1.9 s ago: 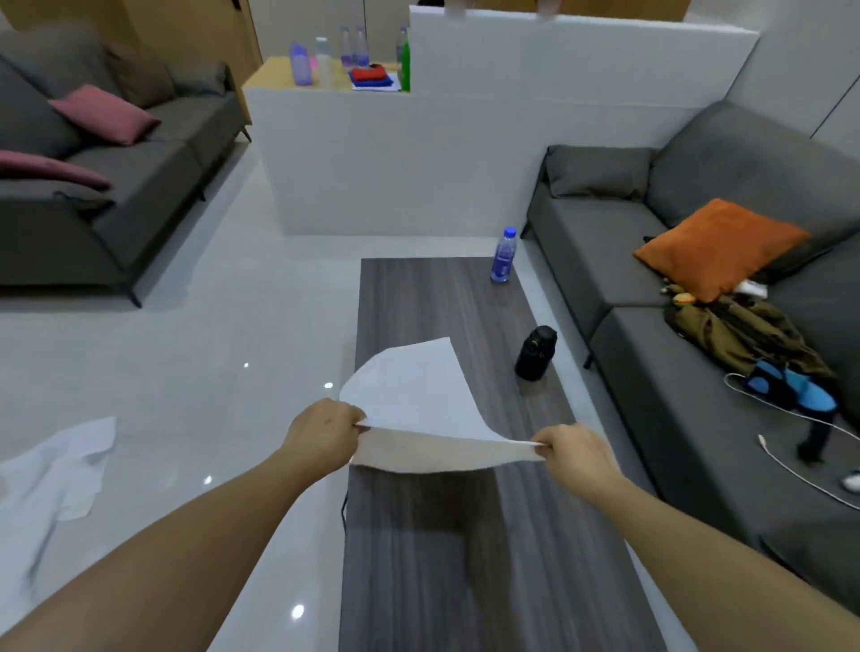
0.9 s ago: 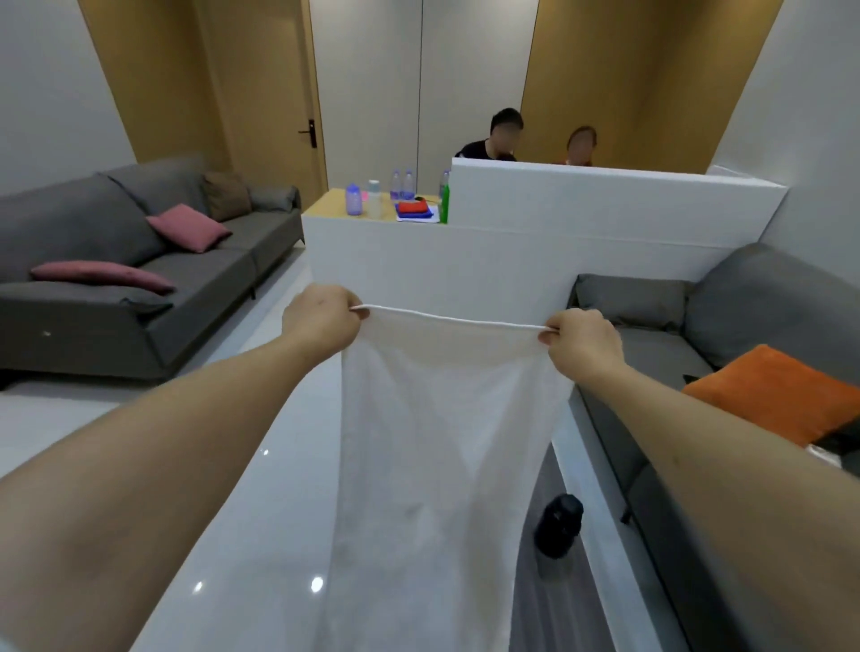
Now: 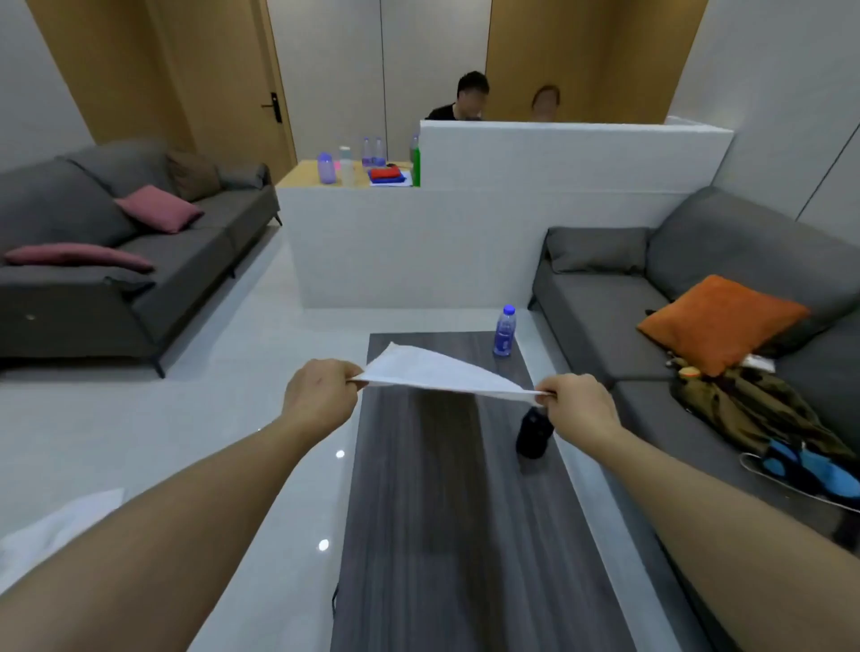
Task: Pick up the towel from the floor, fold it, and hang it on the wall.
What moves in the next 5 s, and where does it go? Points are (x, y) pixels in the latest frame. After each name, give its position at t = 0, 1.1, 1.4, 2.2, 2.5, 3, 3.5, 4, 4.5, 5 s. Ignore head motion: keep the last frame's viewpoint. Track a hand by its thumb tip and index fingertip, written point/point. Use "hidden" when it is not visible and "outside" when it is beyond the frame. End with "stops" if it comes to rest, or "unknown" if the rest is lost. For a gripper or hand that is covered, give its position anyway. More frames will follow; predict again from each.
white towel: (437, 374) (458, 615) (457, 584) (454, 587) (450, 570) (266, 615) hidden hidden hidden hidden
left hand: (345, 378)/(361, 390) (375, 552)/(368, 562) (380, 525)/(371, 525) outside (420, 643)/(416, 644) (165, 522)/(177, 512) unknown
right hand: (552, 395)/(538, 399) (534, 560)/(537, 566) (516, 498)/(517, 497) outside (464, 637)/(467, 638) (282, 509)/(289, 489) unknown

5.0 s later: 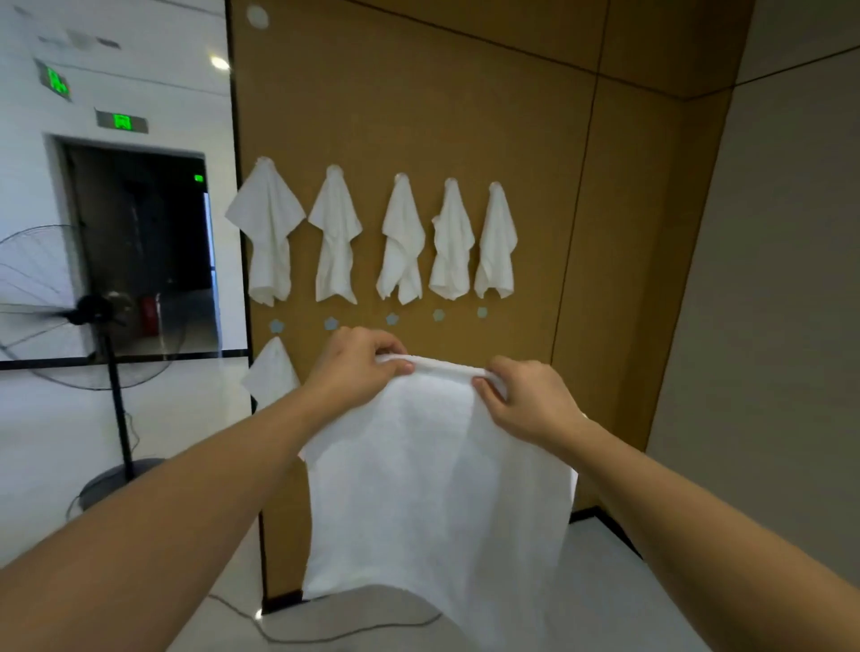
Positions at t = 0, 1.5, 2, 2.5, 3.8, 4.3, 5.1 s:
white towel: (437, 491) (330, 354) (336, 360) (336, 374) (319, 378) hidden hidden
left hand: (412, 360)/(407, 359) (315, 331)/(323, 322) (328, 345)/(329, 340) (333, 366)/(334, 369) (426, 420)/(441, 414) outside unknown
right hand: (475, 374)/(492, 387) (346, 334)/(340, 326) (336, 343)/(334, 340) (333, 349)/(332, 355) (434, 456)/(465, 443) outside unknown

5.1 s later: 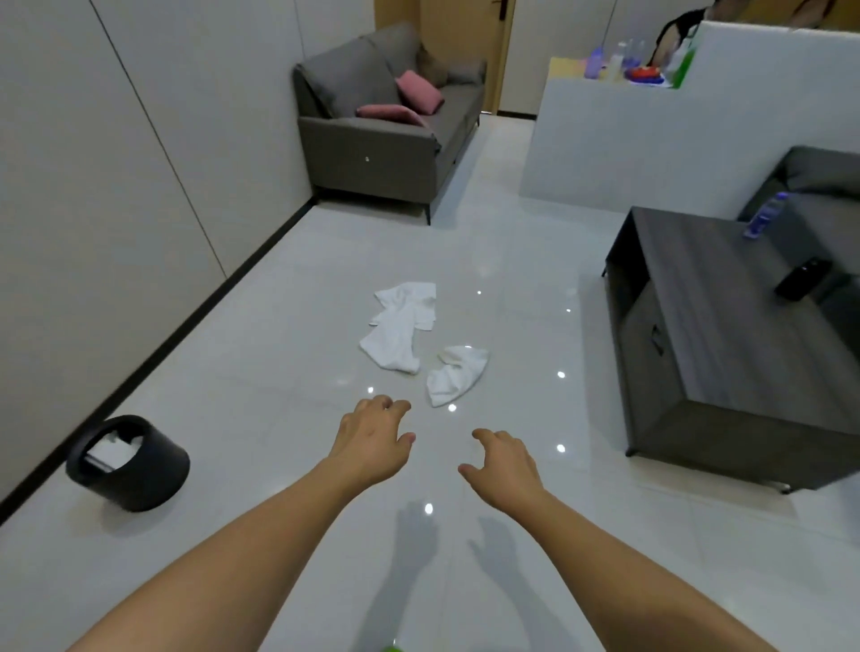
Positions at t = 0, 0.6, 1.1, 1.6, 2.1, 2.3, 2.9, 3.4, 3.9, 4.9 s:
white towel: (457, 374) (457, 374) (457, 374) (457, 374) (457, 374) (461, 364) (434, 306) (516, 187) (613, 192) (826, 212)
left hand: (412, 428)/(406, 399) (435, 327)/(430, 317) (436, 310)/(431, 306) (414, 336)/(412, 336) (407, 361)/(406, 361) (404, 363)/(404, 363) (437, 276)/(450, 274) (544, 139)/(538, 140) (668, 76)/(659, 78) outside
right hand: (458, 463)/(475, 431) (470, 348)/(481, 340) (469, 342)/(476, 343) (436, 362)/(441, 364) (430, 372)/(432, 369) (433, 375)/(431, 372) (448, 284)/(450, 286) (539, 150)/(555, 151) (684, 170)/(693, 162) outside

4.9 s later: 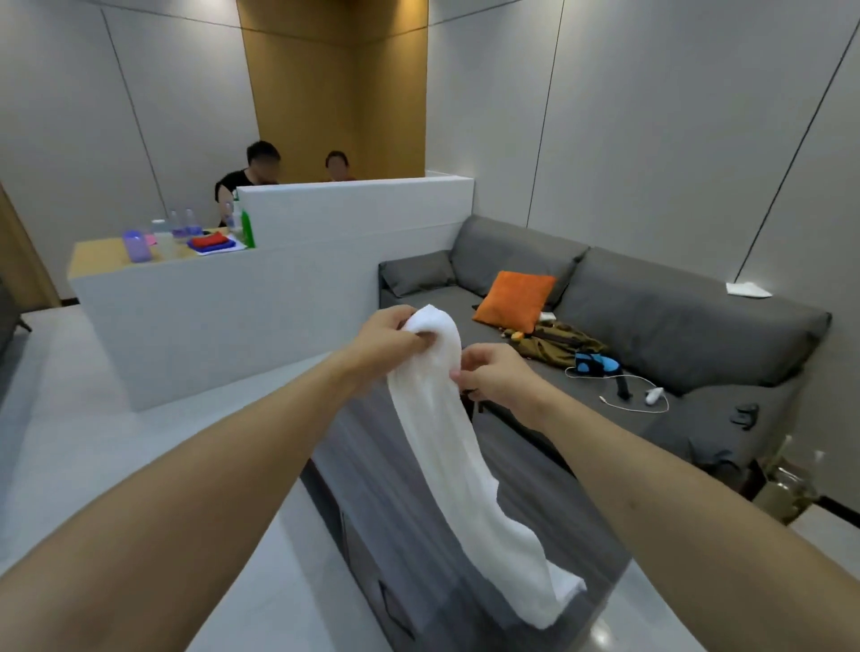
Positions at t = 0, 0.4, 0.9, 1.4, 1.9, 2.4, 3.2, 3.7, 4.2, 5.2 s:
white towel: (464, 477) (492, 426) (402, 400) (344, 331) (364, 294) (432, 385) (494, 513) (448, 487) (431, 518) (427, 470)
left hand: (432, 339)/(435, 332) (443, 288)/(439, 294) (331, 289)/(320, 288) (270, 231)/(260, 232) (307, 243)/(300, 250) (393, 386)/(394, 390) (446, 546)/(446, 551) (374, 472)/(374, 476) (455, 574)/(459, 588) (418, 466)/(415, 461)
right hand: (449, 373)/(450, 374) (501, 348)/(511, 346) (454, 310)/(474, 309) (395, 228)/(393, 232) (424, 240)/(418, 242) (498, 365)/(490, 366) (557, 464)/(555, 466) (464, 416)/(463, 416) (493, 550)/(496, 552) (449, 456)/(442, 453)

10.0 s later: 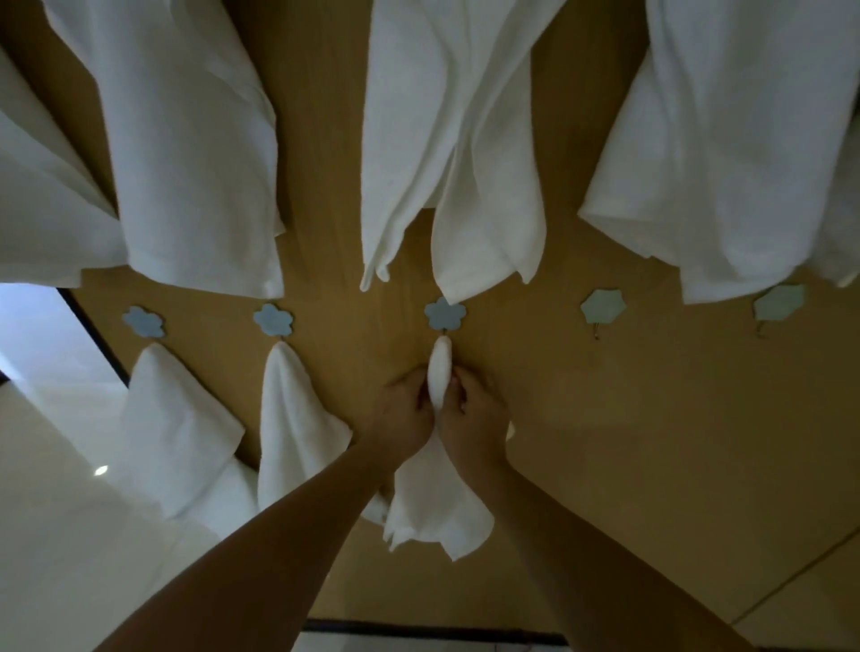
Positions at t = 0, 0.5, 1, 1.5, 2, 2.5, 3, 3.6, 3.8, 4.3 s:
white towel: (437, 477) (396, 483) (376, 464) hidden hidden hidden hidden hidden hidden hidden
left hand: (427, 391)/(440, 391) (419, 386)/(424, 386) (535, 581)/(579, 543) unknown
right hand: (456, 379)/(444, 380) (449, 403)/(453, 389) outside unknown

